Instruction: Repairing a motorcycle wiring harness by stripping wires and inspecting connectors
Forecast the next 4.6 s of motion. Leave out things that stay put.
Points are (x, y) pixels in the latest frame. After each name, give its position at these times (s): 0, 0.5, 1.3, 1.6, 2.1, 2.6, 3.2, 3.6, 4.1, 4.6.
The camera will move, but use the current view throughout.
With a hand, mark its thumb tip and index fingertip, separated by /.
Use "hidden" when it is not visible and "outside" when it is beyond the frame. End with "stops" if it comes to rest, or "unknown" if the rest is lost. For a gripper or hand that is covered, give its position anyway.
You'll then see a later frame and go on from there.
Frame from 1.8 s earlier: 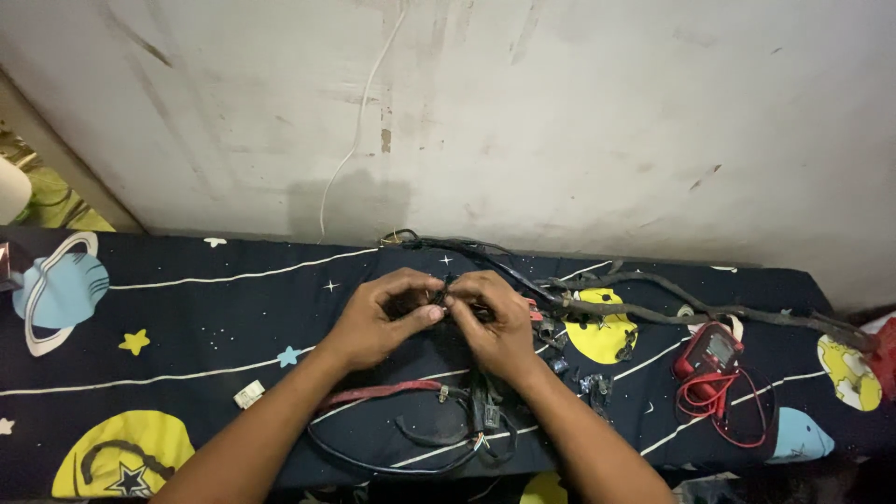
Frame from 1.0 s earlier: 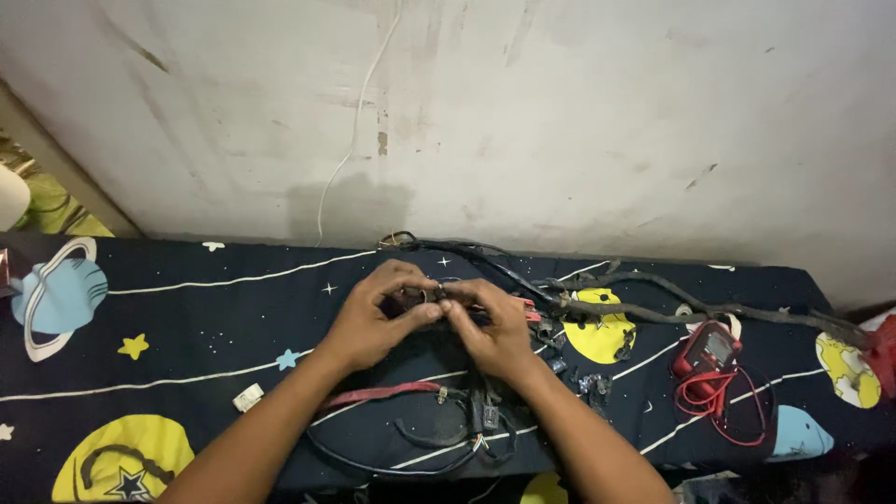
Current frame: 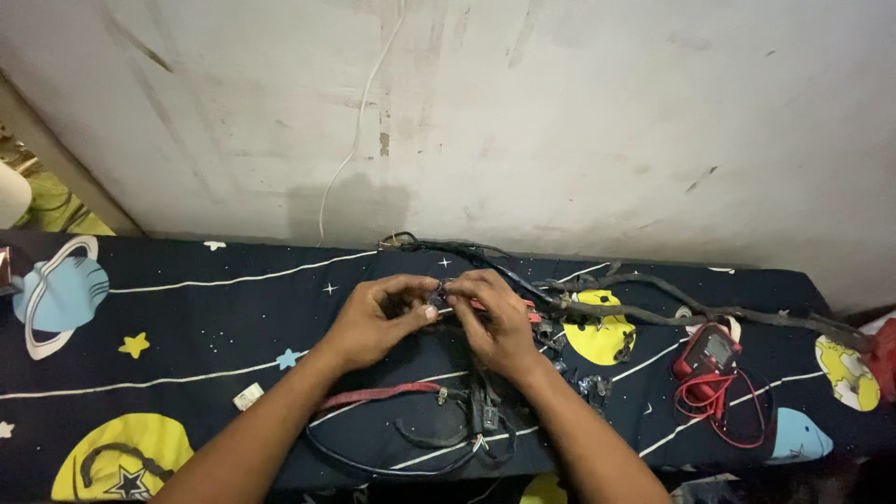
strip of black electrical tape: (441, 291) (440, 296) (448, 289) (451, 289) (449, 287) (452, 289) (442, 315) (440, 315) (442, 311) (455, 288)
left hand: (434, 315)/(436, 291) (432, 304)/(436, 285) (432, 311)/(448, 280) (429, 310)/(431, 269) (434, 310)/(443, 278) (432, 314)/(447, 287) (429, 304)/(435, 297) (425, 299)/(433, 289) (418, 301)/(426, 279) (417, 293)/(419, 272)
right hand: (453, 295)/(444, 289) (440, 307)/(441, 297) (456, 295)/(454, 284) (460, 292)/(461, 283) (459, 291)/(456, 280) (458, 293)/(461, 274) (446, 315)/(440, 311) (444, 317)/(441, 305) (447, 314)/(446, 306) (467, 289)/(458, 278)

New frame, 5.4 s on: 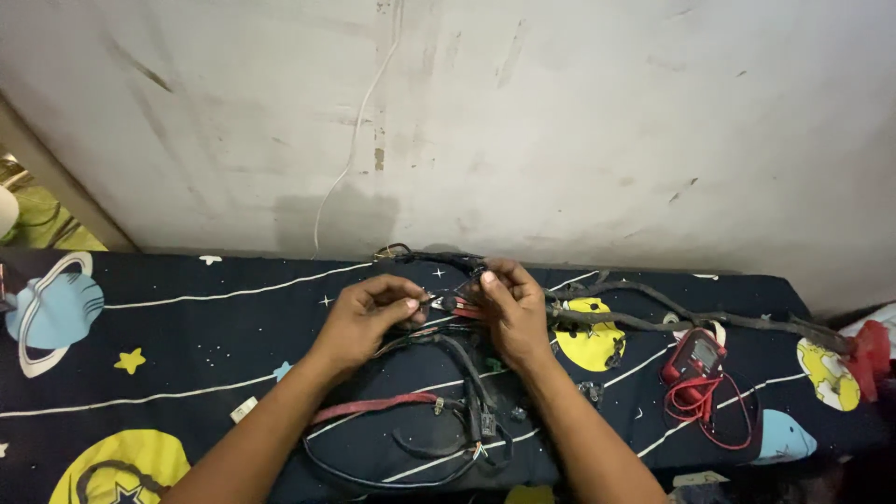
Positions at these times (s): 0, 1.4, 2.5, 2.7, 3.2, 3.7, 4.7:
black wiring harness: (468, 364) (469, 363) (463, 373) (465, 391) (470, 381) (474, 370) (471, 362)
strip of black electrical tape: (466, 286) (469, 280) (419, 324) (420, 330) (447, 310) (465, 294) (458, 297)
left hand: (419, 304)/(421, 291) (419, 316)/(414, 306) (403, 294)/(404, 295) (409, 299)/(412, 301) (435, 329)/(440, 335) (433, 341)/(448, 340) (427, 330)/(447, 311)
right hand: (485, 276)/(485, 266) (486, 272)/(487, 265) (429, 353)/(432, 346) (426, 367)/(428, 358) (440, 317)/(444, 313) (475, 285)/(475, 280) (467, 300)/(458, 290)

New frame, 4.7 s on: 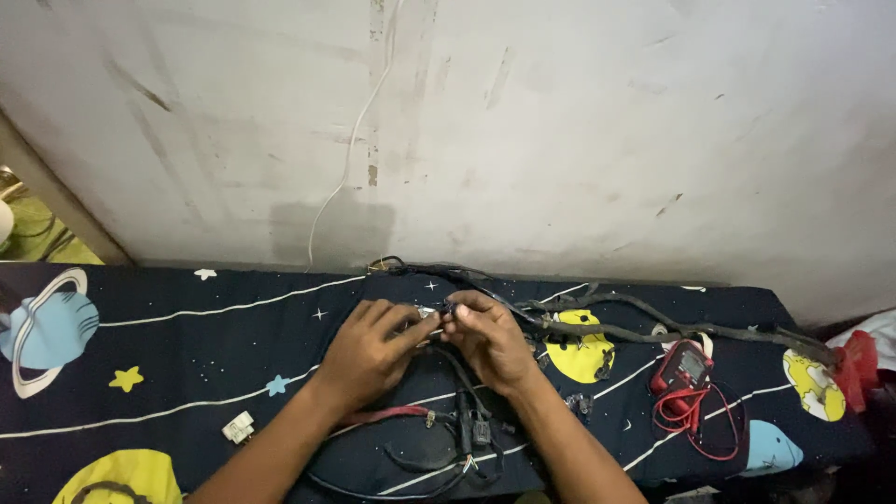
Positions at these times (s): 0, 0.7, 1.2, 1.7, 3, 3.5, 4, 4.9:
black wiring harness: (461, 372) (460, 371) (461, 375) (461, 378) (452, 409) (453, 427) (463, 391) (461, 386)
strip of black electrical tape: (448, 308) (439, 318) (426, 329) (427, 325) hidden hidden hidden hidden
left hand: (418, 341)/(437, 322) (407, 323)/(421, 311) (415, 326)/(422, 319) (414, 325)/(418, 318) (423, 341)/(424, 335) (431, 369)/(431, 362) (453, 388)/(467, 353) (415, 359)/(420, 347)
right hand: (457, 310)/(449, 301) (447, 311)/(438, 322) (425, 332)/(437, 341) (423, 325)/(427, 338) (432, 341)/(427, 330) (432, 382)/(433, 369) (495, 367)/(497, 355) (581, 364)/(581, 362)

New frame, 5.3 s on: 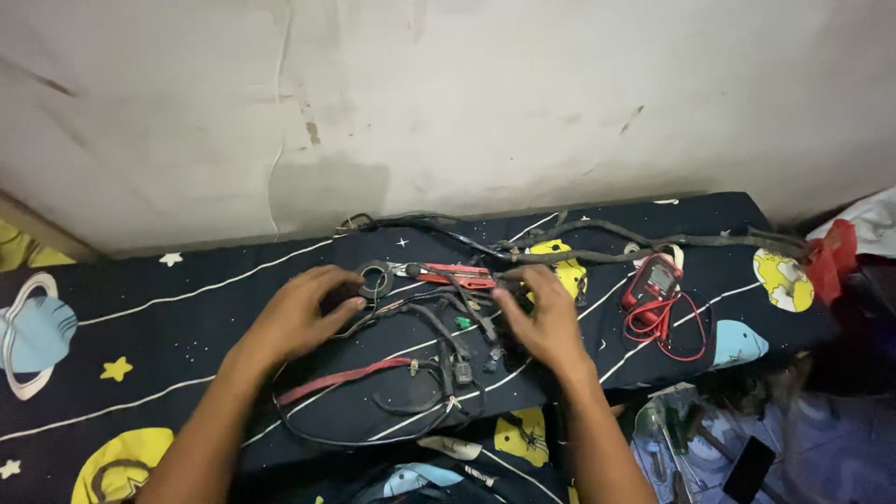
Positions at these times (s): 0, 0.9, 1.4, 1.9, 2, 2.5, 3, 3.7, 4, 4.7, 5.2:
short cable with gray connector: (472, 308) (371, 240) (367, 222) (360, 232) (367, 239) (381, 238) (393, 228) (400, 234) (396, 240) (389, 244) (402, 247)
left hand: (359, 305)/(364, 287) (354, 258)/(362, 238) (333, 237)/(335, 236) (324, 228)/(346, 228) (339, 249)/(352, 239) (347, 257)/(363, 247) (355, 268)/(361, 245) (364, 263)/(371, 253) (366, 255)/(369, 253) (351, 250)/(359, 252) (374, 269)/(375, 271)
right hand: (494, 294)/(501, 284) (383, 247)/(380, 230) (413, 235)/(413, 214) (399, 249)/(396, 230) (395, 247)/(391, 227) (418, 217)/(414, 202) (443, 203)/(445, 190) (421, 219)/(419, 210) (417, 221)/(416, 216) (410, 220)/(407, 221) (419, 218)/(420, 224)

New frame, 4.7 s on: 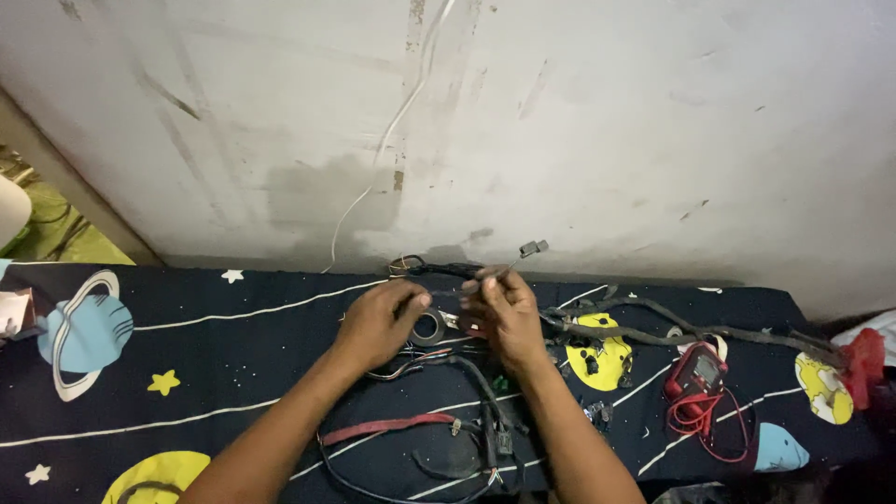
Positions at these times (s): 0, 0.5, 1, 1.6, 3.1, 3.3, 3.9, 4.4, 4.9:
short cable with gray connector: (456, 294) (468, 299) (481, 304) (474, 291) (458, 280) (436, 278) (432, 278) (458, 299) (439, 303)
red utility knife: (470, 325) (470, 325) (470, 325) (470, 325) (470, 325) (470, 325) (473, 296) (486, 331) (485, 345)
left hand: (425, 296)/(428, 298) (443, 318)/(441, 320) (460, 335)/(456, 347) (430, 308)/(432, 304) (430, 311)/(436, 296) (423, 308)/(430, 290) (424, 310)/(428, 298) (442, 345)/(450, 308) (431, 301)/(437, 280)
right hand: (487, 276)/(480, 275) (492, 274)/(489, 279) (515, 258)/(507, 278) (528, 257)/(509, 263) (485, 274)/(488, 262) (456, 306)/(464, 294) (462, 307)/(466, 285) (465, 297)/(466, 289) (446, 323)/(448, 305)

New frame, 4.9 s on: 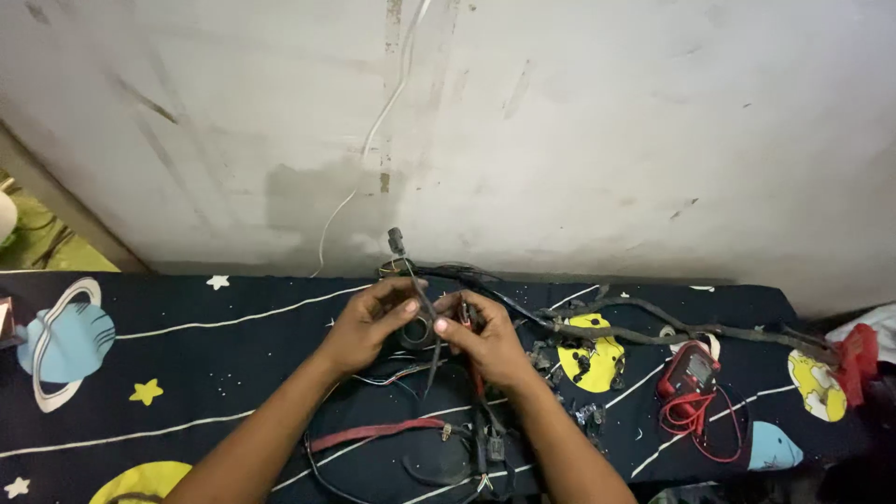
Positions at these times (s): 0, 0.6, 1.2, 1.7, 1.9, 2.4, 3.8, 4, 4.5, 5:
short cable with gray connector: (427, 308) (416, 306) (416, 301) (416, 306) (417, 307) (416, 309) (413, 314) (411, 314) (405, 322) (405, 327)
red utility knife: (472, 350) (461, 344) (444, 324) (445, 326) (445, 325) (440, 326) stops
left hand: (418, 306)/(425, 284) (411, 295)/(411, 286) (414, 300)/(412, 290) (415, 301)/(416, 291) (415, 302)/(415, 295) (415, 303)/(416, 293) (413, 299)/(414, 296) (412, 302)/(410, 298) (410, 302)/(408, 299) (411, 304)/(409, 308)
right hand: (434, 327)/(437, 310) (434, 313)/(440, 285) (419, 329)/(422, 289) (425, 322)/(429, 290) (426, 321)/(428, 291) (426, 320)/(424, 292) (430, 321)/(428, 298) stops

